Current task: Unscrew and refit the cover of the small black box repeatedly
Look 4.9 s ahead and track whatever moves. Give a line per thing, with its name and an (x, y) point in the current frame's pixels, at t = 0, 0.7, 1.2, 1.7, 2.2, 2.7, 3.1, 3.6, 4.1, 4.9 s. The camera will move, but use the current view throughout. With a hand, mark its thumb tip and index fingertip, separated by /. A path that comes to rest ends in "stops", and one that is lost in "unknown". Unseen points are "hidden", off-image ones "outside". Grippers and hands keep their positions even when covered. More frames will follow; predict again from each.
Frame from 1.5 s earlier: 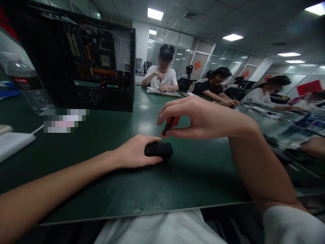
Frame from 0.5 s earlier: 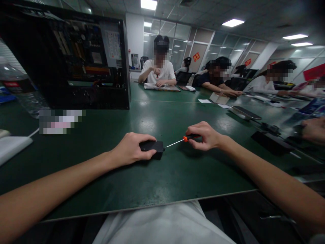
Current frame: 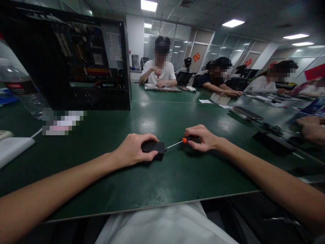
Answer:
orange and black screwdriver: (188, 140) (181, 142) (181, 139) (182, 135) (177, 134) (163, 140) (163, 142) (171, 136) (174, 138) (174, 138)
small black box: (154, 152) (154, 151) (154, 151) (157, 153) (159, 154) (158, 154) (159, 155) (156, 155) (152, 154) (243, 123)
black box cover: (154, 146) (154, 145) (153, 145) (157, 146) (158, 148) (156, 148) (157, 149) (143, 140) (143, 141) (148, 137)
left hand: (155, 153)/(158, 144) (156, 153)/(158, 143) (156, 155)/(155, 144) (157, 155)/(157, 144) (158, 157)/(159, 145) (158, 157)/(159, 145) (158, 154)/(159, 146) (144, 131)/(143, 128) (141, 123)/(143, 122) (145, 134)/(145, 135)
right hand: (187, 143)/(186, 142) (182, 146)/(179, 143) (181, 144)/(177, 141) (183, 137)/(179, 134) (178, 137)/(173, 134) (167, 141)/(162, 139) (167, 145)/(162, 143) (173, 140)/(171, 136) (156, 169)/(148, 147) (234, 117)/(250, 117)

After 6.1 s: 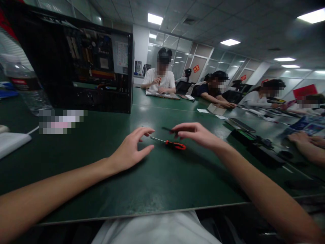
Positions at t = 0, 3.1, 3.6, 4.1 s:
small black box: (243, 138) (240, 134) (236, 135) (236, 135)
black box cover: (172, 130) (238, 130) (240, 133) (240, 133)
small black box: (267, 156) (267, 156) (267, 156) (251, 142)
black box cover: (269, 151) (269, 151) (269, 151) (252, 137)
left hand: (153, 147)/(156, 135) (152, 156)/(158, 158) (152, 156)/(159, 156) (153, 146)/(157, 147)
right hand: (177, 134)/(171, 131) (233, 125)/(235, 128) (240, 125)/(247, 129) (239, 143)/(251, 140)

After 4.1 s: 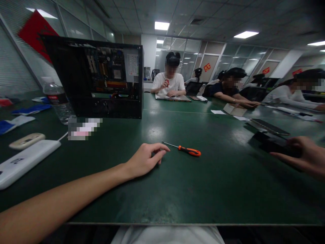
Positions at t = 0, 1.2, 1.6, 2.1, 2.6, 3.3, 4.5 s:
orange and black screwdriver: (185, 150) (186, 144) (197, 124) (191, 127) (189, 130) (188, 134) (182, 136)
small black box: (285, 150) (172, 163) stops
black box cover: (286, 144) (173, 157) stops
left hand: (166, 151)/(170, 152) (175, 163)/(175, 156) (174, 164)/(177, 156) (175, 164)/(179, 155) (175, 164)/(178, 155) (169, 169)/(170, 157) (170, 169)/(170, 157)
right hand: (268, 147)/(284, 145) (192, 148)/(190, 146) (193, 116)/(196, 115) (190, 123)/(189, 123) (186, 128)/(187, 129) (189, 135)/(183, 137) (179, 139)/(172, 140)

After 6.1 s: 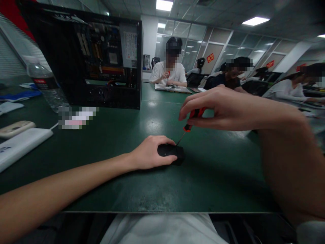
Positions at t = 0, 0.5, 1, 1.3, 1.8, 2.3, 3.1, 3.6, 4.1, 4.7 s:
orange and black screwdriver: (190, 122) (209, 146) (200, 150) (200, 147) (195, 145) (190, 147) (181, 141) (187, 147) (188, 145) (183, 143)
left hand: (177, 159)/(177, 148) (177, 159)/(175, 149) (176, 159)/(174, 149) (176, 160)/(174, 150) (175, 163)/(175, 149) (172, 160)/(172, 147) (170, 158)/(170, 145) (166, 160)/(167, 146) stops
right hand: (189, 126)/(183, 127) (212, 149)/(203, 149) (203, 154)/(195, 152) (202, 151)/(195, 150) (195, 148)/(189, 146) (192, 152)/(186, 148) (186, 146)/(178, 141) (191, 152)/(181, 146) (190, 150)/(182, 144) (183, 147)/(177, 147)

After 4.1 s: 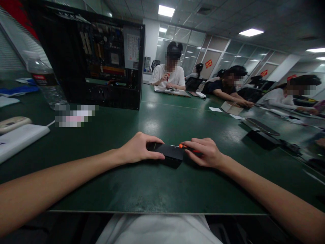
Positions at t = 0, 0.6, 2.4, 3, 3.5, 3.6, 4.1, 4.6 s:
orange and black screwdriver: (185, 147) (180, 145) (180, 158) (180, 158) (168, 169) stops
small black box: (168, 155) (167, 153) (291, 155) (291, 160) stops
black box cover: (169, 150) (167, 148) (166, 147) (177, 150) (314, 149) (304, 154) (295, 153) (294, 153)
left hand: (165, 159)/(165, 147) (166, 160)/(165, 146) (164, 150)/(167, 140) (168, 163)/(174, 145) (172, 173)/(179, 169) (171, 173)/(179, 170) (171, 173)/(178, 173) (171, 174)/(177, 173)
right hand: (187, 151)/(180, 146) (181, 149)/(174, 148) (279, 152)/(286, 153) (189, 149)/(182, 154) (319, 153)/(313, 151) (302, 156)/(304, 156) (292, 157)/(293, 158) unknown

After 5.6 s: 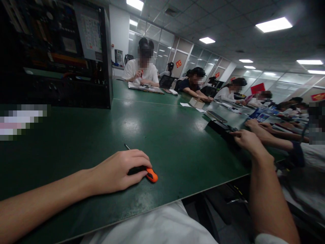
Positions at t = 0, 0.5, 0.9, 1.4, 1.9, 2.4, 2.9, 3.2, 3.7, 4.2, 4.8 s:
orange and black screwdriver: (144, 170) (144, 170) (144, 169) (145, 169) (139, 144) (139, 134) (146, 135) (156, 125) (159, 125) (175, 115) (161, 133)
small black box: (218, 129) (218, 129) (218, 129) (218, 129) (191, 125) (145, 145) (155, 140) (152, 145) (157, 146) (158, 146) (155, 148)
black box cover: (219, 125) (219, 125) (219, 125) (219, 125) (192, 121) (146, 139) (157, 136) (154, 140) (159, 142) (159, 142) (157, 143)
left hand: (146, 173)/(153, 172) (146, 173)/(153, 171) (146, 172)/(153, 172) (144, 172)/(155, 169) (137, 148)/(146, 139) (133, 139)/(138, 134) (139, 142)/(143, 135) (141, 146)/(141, 138) (143, 147)/(143, 137) (141, 147)/(143, 137) (144, 150)/(146, 140)

